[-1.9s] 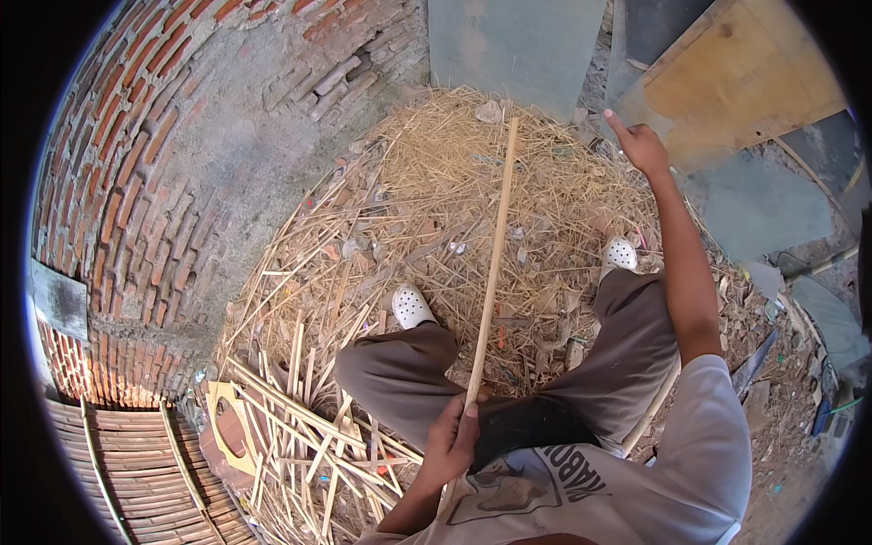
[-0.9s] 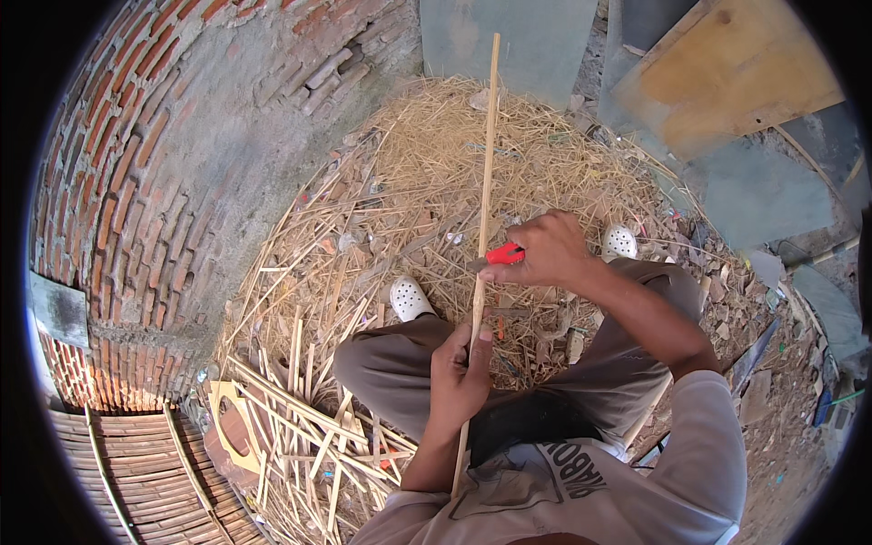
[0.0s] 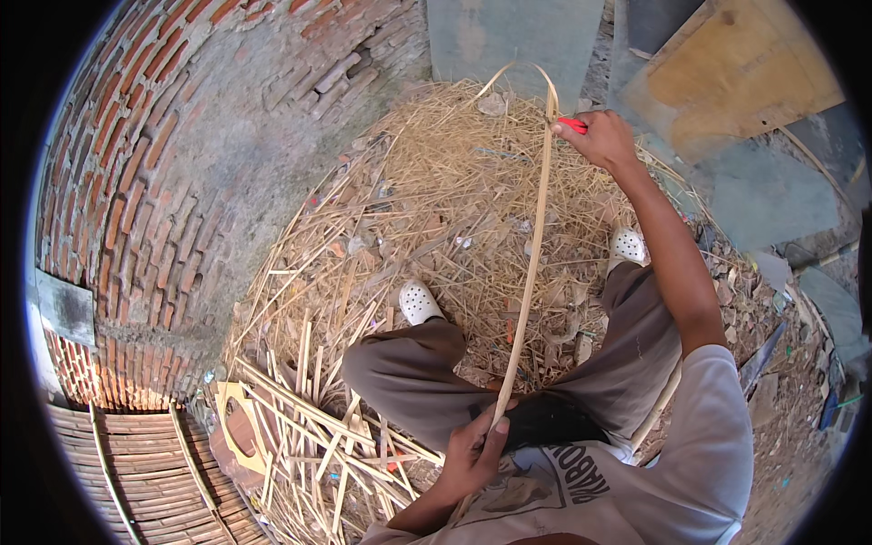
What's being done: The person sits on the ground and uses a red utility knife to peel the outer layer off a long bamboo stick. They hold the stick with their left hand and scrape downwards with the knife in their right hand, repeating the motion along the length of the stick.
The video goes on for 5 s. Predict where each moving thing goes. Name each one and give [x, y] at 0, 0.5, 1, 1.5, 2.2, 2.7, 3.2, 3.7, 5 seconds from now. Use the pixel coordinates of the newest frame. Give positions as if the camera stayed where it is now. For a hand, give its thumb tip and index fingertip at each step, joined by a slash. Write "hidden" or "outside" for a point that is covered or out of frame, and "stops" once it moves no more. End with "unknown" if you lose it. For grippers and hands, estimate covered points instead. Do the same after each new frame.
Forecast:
long bamboo strip: [527, 300] [527, 326] [477, 272] [474, 270] [493, 285] [524, 301] [486, 316] [476, 275] [502, 306]
red utility knife: [572, 125] [544, 191] [506, 274] [504, 275] [524, 199] [568, 123] [543, 187] [505, 276] [546, 143]
left hand: [504, 422]/[511, 403] [490, 454]/[507, 442] [471, 323]/[487, 305] [477, 328]/[489, 312] [494, 366]/[496, 342] [501, 421]/[506, 395] [477, 426]/[494, 414] [469, 321]/[492, 317] [486, 431]/[498, 422]
right hand: [549, 129]/[581, 138] [622, 95]/[637, 132] [493, 301]/[531, 271] [490, 295]/[528, 265] [504, 216]/[543, 197] [541, 131]/[576, 139] [613, 100]/[632, 139] [489, 305]/[528, 277] [525, 154]/[559, 159]

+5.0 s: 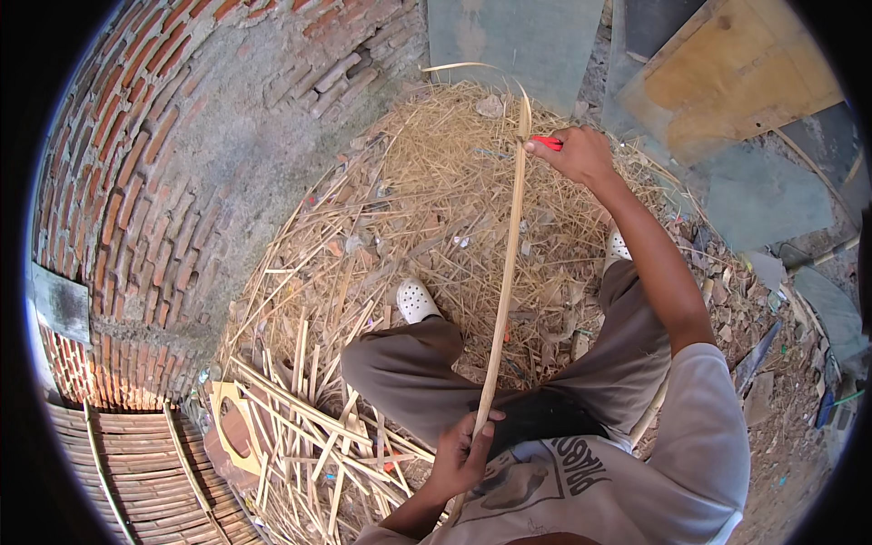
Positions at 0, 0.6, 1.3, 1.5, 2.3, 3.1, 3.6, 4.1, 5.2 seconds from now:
long bamboo strip: [504, 300] [465, 272] [476, 261] [486, 264] [480, 267] [566, 326] [473, 273] [484, 274] [485, 279]
red utility knife: [546, 142] [536, 186] [507, 232] [518, 204] [505, 216] [505, 253] [505, 279] [511, 262] [541, 221]
left hand: [488, 425]/[500, 416] [462, 347]/[483, 351] [466, 296]/[480, 321] [474, 300]/[484, 326] [471, 301]/[477, 324] [519, 411]/[520, 439] [463, 321]/[477, 344] [486, 330]/[489, 356] [476, 329]/[495, 346]
right hand: [526, 152]/[559, 158] [511, 196]/[551, 202] [489, 244]/[528, 224] [496, 229]/[533, 216] [491, 233]/[528, 213] [609, 95]/[626, 128] [493, 298]/[525, 271] [494, 290]/[530, 260] [517, 242]/[554, 229]

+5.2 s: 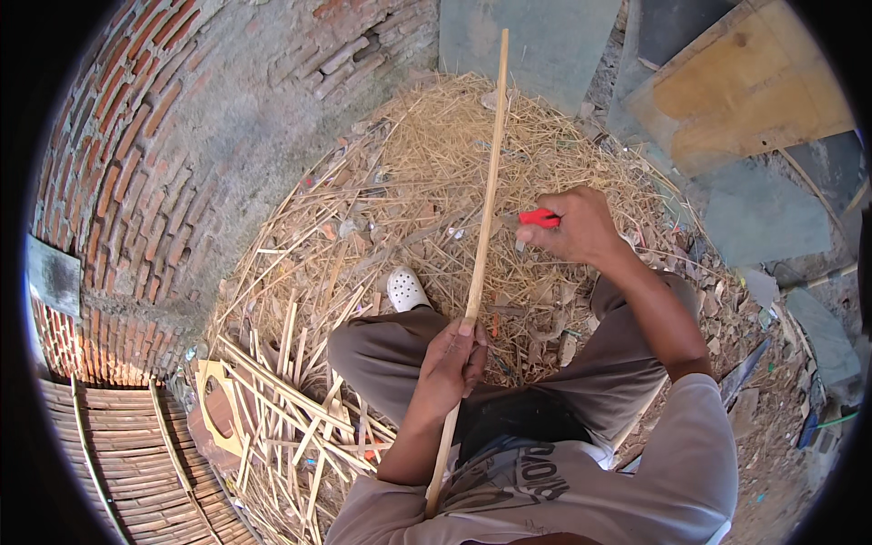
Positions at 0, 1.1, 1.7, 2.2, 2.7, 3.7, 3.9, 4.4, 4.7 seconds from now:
long bamboo strip: [478, 272] [492, 268] [549, 288] [484, 288] [468, 272] [538, 319] [517, 302] [488, 281] [479, 277]
red utility knife: [538, 218] [534, 186] [610, 97] [566, 168] [498, 271] [614, 109] [594, 134] [521, 223] [503, 267]
left hand: [465, 323]/[484, 341] [488, 344]/[497, 354] [515, 388]/[520, 399] [474, 358]/[486, 373] [468, 346]/[478, 359] [512, 414]/[515, 423] [492, 400]/[503, 409] [491, 372]/[487, 375] [490, 370]/[481, 371]
right hand: [513, 237]/[551, 228] [507, 208]/[547, 190] [594, 89]/[614, 114] [597, 126]/[623, 165] [479, 286]/[521, 257] [604, 99]/[619, 125] [628, 111]/[640, 145] [498, 244]/[542, 231] [486, 278]/[529, 254]

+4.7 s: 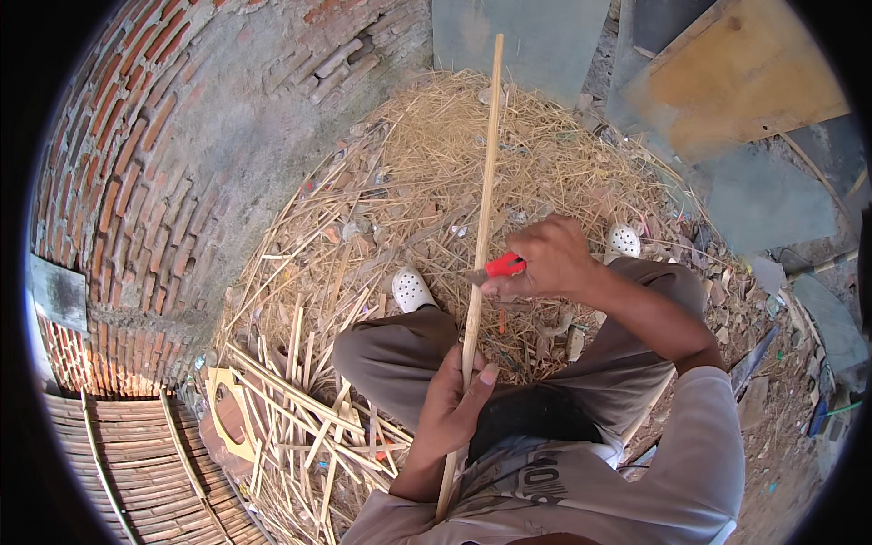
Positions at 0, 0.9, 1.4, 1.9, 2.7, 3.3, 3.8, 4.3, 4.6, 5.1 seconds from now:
long bamboo strip: [478, 277] [536, 311] [492, 278] [479, 270] [541, 288] [472, 271] [465, 273] [473, 272] [485, 285] [554, 317]
red utility knife: [503, 266] [606, 101] [570, 169] [502, 284] [596, 107] [572, 153] [502, 238] [509, 215] [518, 231] [513, 240]
left hand: [493, 370]/[484, 371] [531, 420]/[512, 419] [487, 377]/[485, 393] [467, 362]/[478, 376] [518, 413]/[503, 418] [466, 340]/[488, 328] [467, 350]/[457, 325] [473, 352]/[466, 326] [476, 374]/[472, 342] [510, 420]/[508, 390]
right hand: [486, 277]/[529, 251] [586, 98]/[611, 113] [610, 106]/[631, 143] [488, 309]/[525, 269] [570, 97]/[598, 131] [543, 151]/[581, 178] [482, 280]/[525, 250] [490, 229]/[531, 210] [495, 248]/[541, 232] [627, 84]/[640, 118]

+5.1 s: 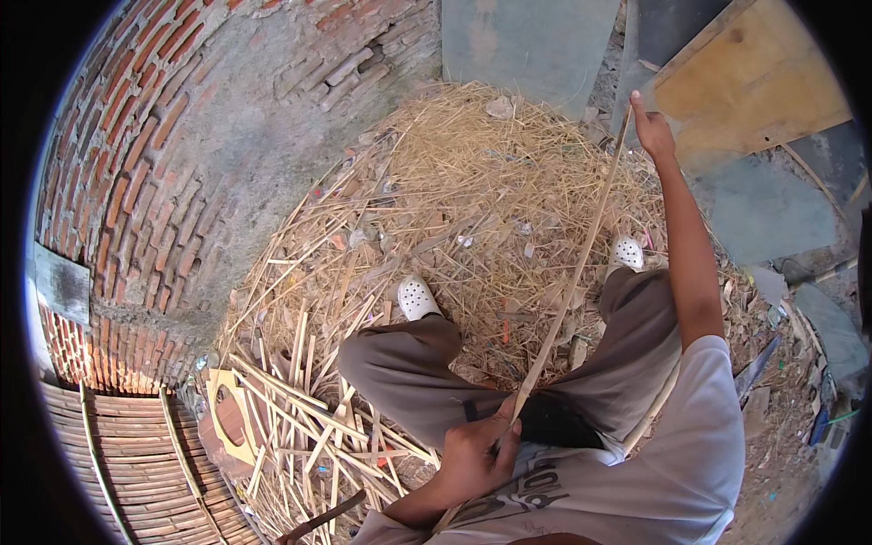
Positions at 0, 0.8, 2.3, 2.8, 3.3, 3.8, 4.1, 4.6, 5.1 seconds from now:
long bamboo strip: [557, 324] [481, 284] [526, 299] [490, 268] [499, 271] [541, 294] [554, 317] [492, 271] [472, 285]
red utility knife: [518, 250] [510, 264] hidden [510, 295] [526, 246] [587, 129] [628, 109] [522, 277] [506, 249]
left hand: [514, 425]/[512, 396] [482, 365]/[475, 335] [504, 401]/[507, 376] [482, 352]/[490, 330] [495, 364]/[502, 340] [513, 410]/[520, 382] [516, 434]/[527, 410] [477, 364]/[484, 336] [469, 364]/[463, 334]
right hand: [630, 98]/[642, 131] [493, 294]/[532, 264] [625, 107]/[635, 143] [496, 324]/[536, 286] [502, 271]/[545, 246] [564, 127]/[591, 136] [613, 90]/[630, 122] [505, 307]/[550, 275] [486, 275]/[529, 251]

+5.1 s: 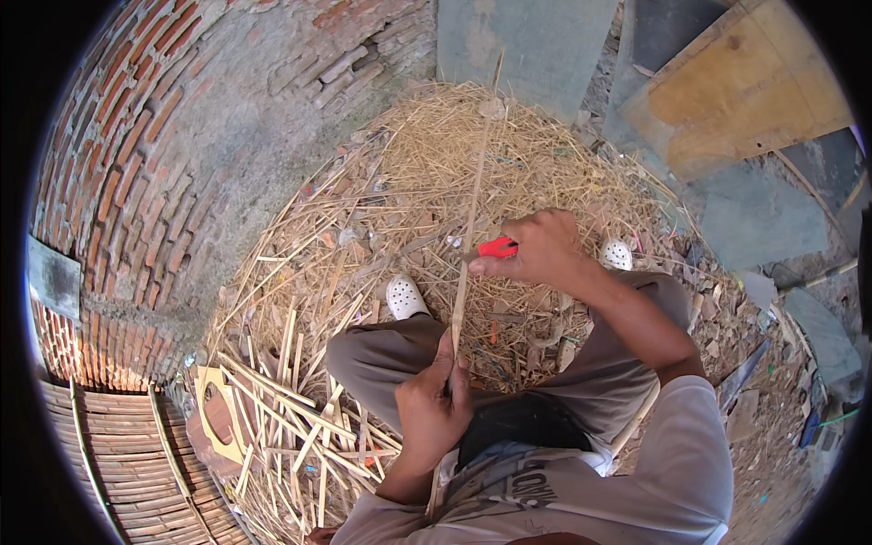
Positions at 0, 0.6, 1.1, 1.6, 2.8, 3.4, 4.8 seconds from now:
long bamboo strip: [462, 283] [486, 301] [555, 331] [467, 282] [525, 317] [467, 287] [494, 268]
red utility knife: [497, 248] [527, 200] [508, 252] [484, 312] hidden [499, 265] [509, 302]
left hand: [458, 362]/[452, 332] [479, 379]/[472, 352] [502, 436]/[503, 408] [459, 367]/[452, 340] [486, 423]/[481, 395] [459, 372]/[454, 341] [480, 358]/[479, 331]
right hand: [476, 273]/[520, 251] [504, 209]/[545, 212] [626, 108]/[638, 139] [474, 339]/[509, 302] [637, 108]/[645, 145] [477, 300]/[520, 267] [500, 320]/[539, 284]

